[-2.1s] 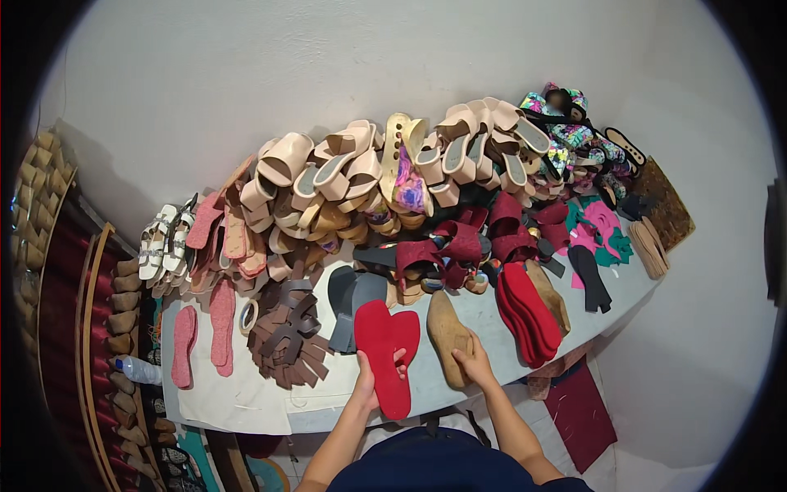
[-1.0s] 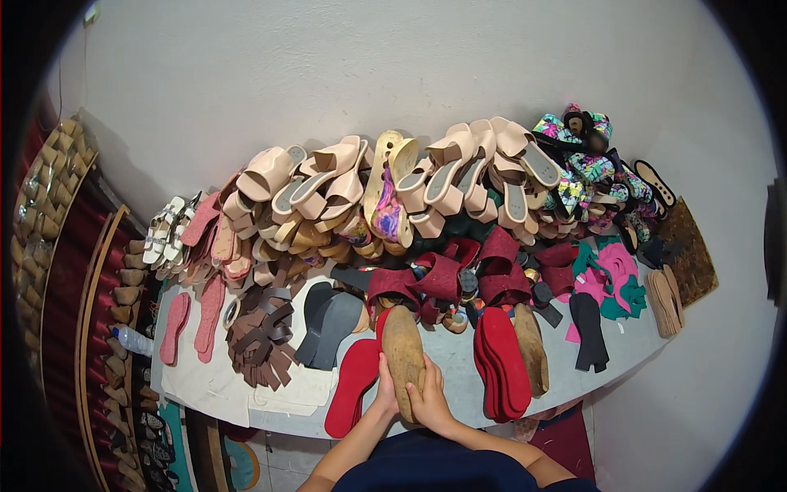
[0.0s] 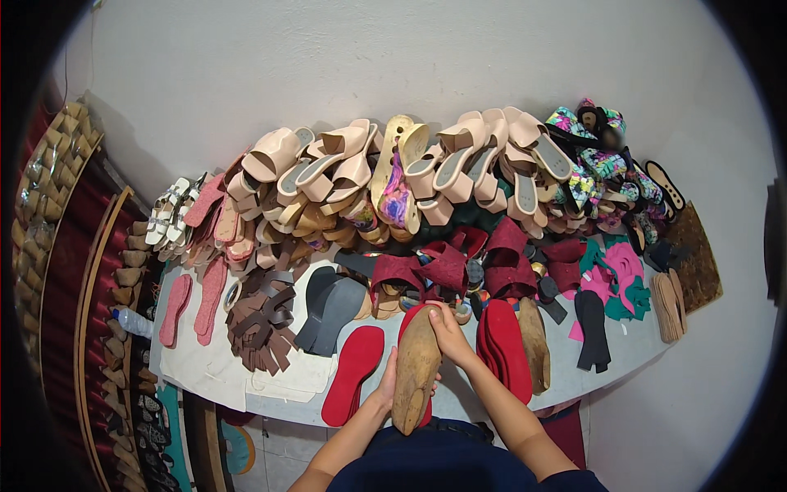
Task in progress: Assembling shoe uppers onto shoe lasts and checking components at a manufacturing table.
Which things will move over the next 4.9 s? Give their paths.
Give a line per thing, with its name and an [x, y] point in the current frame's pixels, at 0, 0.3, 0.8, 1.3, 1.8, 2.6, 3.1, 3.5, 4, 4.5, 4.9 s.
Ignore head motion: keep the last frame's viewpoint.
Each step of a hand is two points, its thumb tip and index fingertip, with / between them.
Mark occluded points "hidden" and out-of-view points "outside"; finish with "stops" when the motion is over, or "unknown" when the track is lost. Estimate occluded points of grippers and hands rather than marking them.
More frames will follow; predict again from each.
wooden shoe last: [416, 369] [415, 373] [420, 377] [402, 345] [428, 343] [405, 341] [404, 357] [413, 376] stops
red insole: [408, 332] [410, 333] [420, 324] [378, 305] [394, 331] [384, 311] [417, 313] hidden hidden hidden hidden
maroon sandal upper: [444, 267] [444, 267] [444, 267] [444, 267] [444, 267] [444, 267] [429, 260] [408, 318] [428, 345] [423, 341] [421, 346]
left hand: [391, 346]/[436, 360] [395, 344]/[442, 365] [400, 348]/[444, 365] [373, 334]/[414, 333] [376, 333]/[418, 330] [375, 331]/[416, 329] [377, 340]/[424, 353] [390, 344]/[434, 363] [391, 349]/[437, 368] [392, 350]/[435, 368] [408, 360]/[433, 372]
right hand: [433, 311]/[425, 305] [433, 308]/[431, 307] [432, 304]/[431, 310] [414, 361]/[429, 325] [433, 374]/[453, 337] [419, 366]/[433, 332] [445, 265]/[448, 255] [430, 316]/[417, 296] [444, 339]/[441, 319] [447, 334]/[441, 311] [444, 331]/[438, 323]

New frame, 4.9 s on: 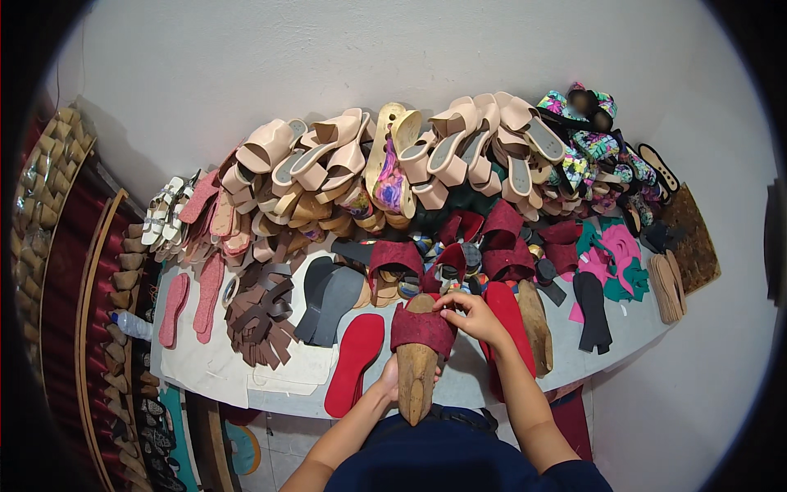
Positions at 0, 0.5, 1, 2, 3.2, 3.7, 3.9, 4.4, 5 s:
red insole: hidden [441, 304] [415, 302] [414, 307] [399, 312] [392, 310] [389, 310] [393, 306] [413, 306]
left hand: [409, 347]/[435, 358] [411, 346]/[438, 357] [407, 352]/[418, 348] [398, 325]/[404, 316] [396, 324]/[403, 320] [387, 325]/[396, 323] [383, 324]/[395, 324] [389, 318]/[398, 317] [412, 316]/[417, 314]
right hand: [444, 314]/[437, 306] [446, 321]/[443, 309] [444, 317]/[435, 308] [445, 317]/[434, 308] [429, 321]/[423, 311] [433, 326]/[428, 317] [431, 327]/[427, 317] [430, 320]/[423, 319] [448, 303]/[431, 314]

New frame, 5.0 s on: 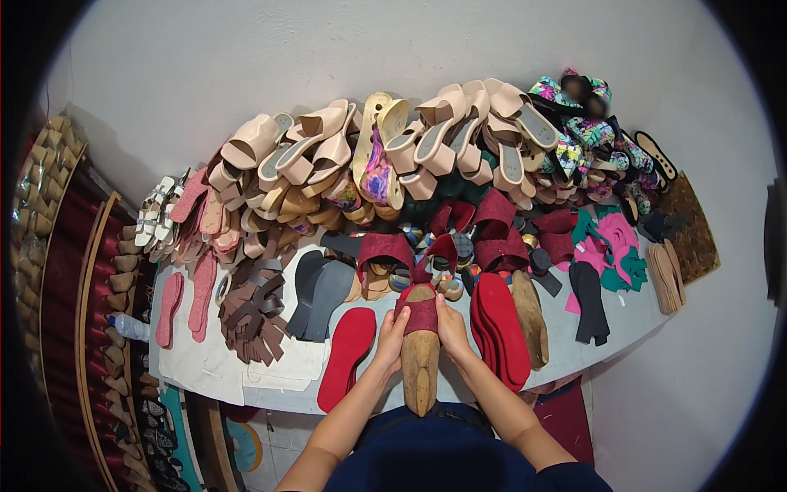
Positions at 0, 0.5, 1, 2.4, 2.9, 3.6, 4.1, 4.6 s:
wooden shoe last: [421, 352] [421, 353] [422, 354] [405, 353] [411, 351] [420, 337] [433, 372] [433, 372]
red insole: [405, 299] [407, 296] [409, 298] [381, 299] [367, 316] [375, 339] [355, 347] [335, 346]
maroon sandal upper: [421, 316] [424, 318] [426, 319] [396, 316] [363, 285] [366, 305] [362, 311] [338, 310]
left hand: [403, 309]/[409, 307] [406, 310]/[412, 307] [406, 311]/[418, 307] [369, 314]/[405, 315] [335, 290]/[370, 281] [332, 298]/[377, 294] [313, 307]/[354, 305] [325, 331]/[330, 320]
right hand: [440, 296]/[423, 307] [445, 293]/[423, 295] [447, 296]/[421, 296] [428, 319]/[429, 304] [424, 373]/[425, 329] [415, 367]/[429, 333] [367, 342]/[375, 340] [352, 340]/[360, 342]

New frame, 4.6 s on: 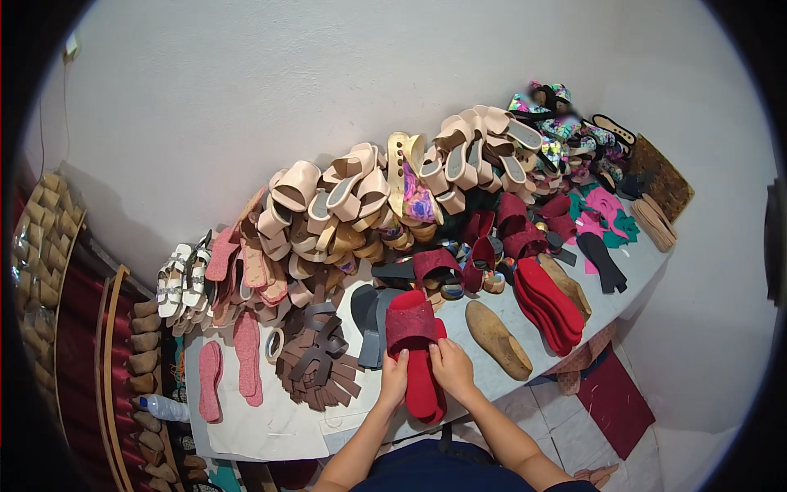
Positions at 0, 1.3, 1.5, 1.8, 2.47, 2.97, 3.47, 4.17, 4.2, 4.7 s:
red insole: [417, 359] [468, 331] [474, 327] [479, 320] [479, 319] [485, 317] [476, 312] [479, 313] stops
maroon sandal upper: [411, 326] [459, 299] [463, 297] [467, 290] [472, 289] [478, 285] [463, 283] [468, 283] stops
left hand: [404, 349]/[403, 339] [453, 323]/[456, 316] [458, 321]/[461, 314] [466, 315]/[471, 307] [469, 312]/[463, 303] [478, 308]/[480, 302] [465, 307]/[459, 300] [467, 309]/[464, 300] [467, 309]/[464, 300] [471, 312]/[471, 304]
right hand: [434, 346]/[439, 348] [485, 314]/[482, 315] [491, 309]/[486, 309] [493, 305]/[486, 309] [489, 264]/[477, 271] [496, 266]/[485, 263] [482, 297]/[477, 274] [492, 290]/[487, 272] [490, 289]/[485, 273] [484, 291]/[478, 278]

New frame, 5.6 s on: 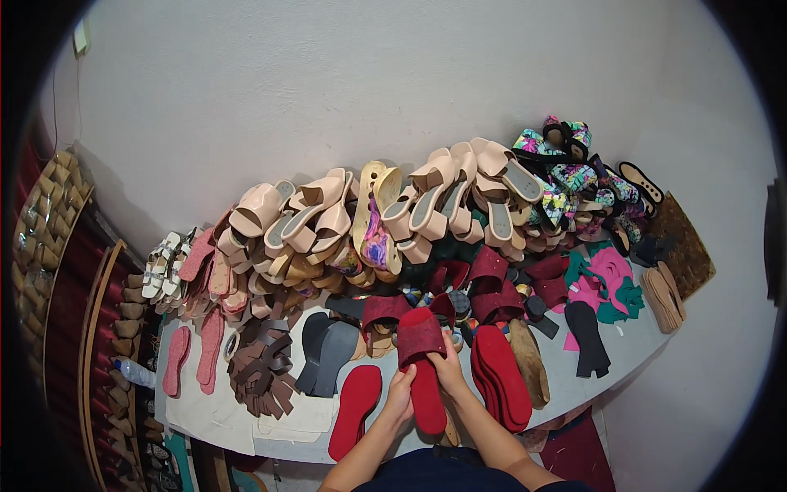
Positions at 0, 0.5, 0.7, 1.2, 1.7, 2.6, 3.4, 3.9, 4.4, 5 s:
red insole: [424, 374] [425, 371] [426, 369] [424, 371] [423, 373] [403, 384] [355, 396] [342, 403] [314, 408] [304, 400]
maroon sandal upper: [421, 339] [420, 341] [424, 337] [423, 338] [421, 340] [396, 354] [347, 366] [331, 376] [307, 381] [291, 375]
left hand: [413, 366]/[421, 358] [411, 363]/[417, 354] [408, 363]/[417, 356] [405, 371]/[399, 360] [405, 374]/[407, 365] [389, 370]/[373, 354] [314, 358]/[325, 355] [313, 365]/[313, 373] [271, 361]/[317, 363] [263, 361]/[298, 359]
right hand: [431, 349]/[436, 326] [430, 356]/[426, 353] [432, 357]/[426, 360] [434, 357]/[428, 363] [429, 359]/[424, 368] [409, 374]/[407, 372] [359, 384]/[367, 388] [341, 392]/[355, 395] [316, 395]/[323, 400] [302, 421]/[314, 394]

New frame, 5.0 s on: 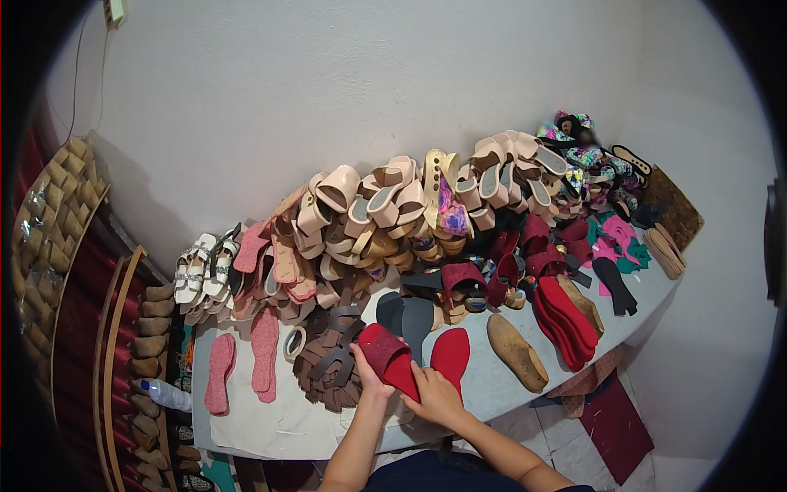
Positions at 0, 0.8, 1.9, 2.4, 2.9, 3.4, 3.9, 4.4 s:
red insole: [401, 374] [474, 340] [425, 370] [378, 382] [368, 380] [369, 380] [364, 388] [363, 395]
maroon sandal upper: [384, 352] [470, 315] [414, 343] [366, 359] [357, 356] [358, 356] [350, 367] [352, 373]
dark gray outsole: [416, 328] [416, 328] [416, 328] [413, 330] [415, 329] [419, 325] [388, 359] [388, 358]
left hand: [349, 344]/[386, 335] [413, 324]/[435, 319] [416, 362]/[429, 363] [368, 371]/[387, 370] [350, 366]/[376, 365] [372, 372]/[379, 370] [364, 379]/[372, 376] [370, 395]/[373, 385]
right hand: [403, 397]/[413, 364] [479, 344]/[469, 335] [426, 363]/[421, 356] [406, 368]/[413, 356] [389, 368]/[395, 353] [419, 351]/[416, 339] [410, 380]/[404, 366] [393, 383]/[399, 358]

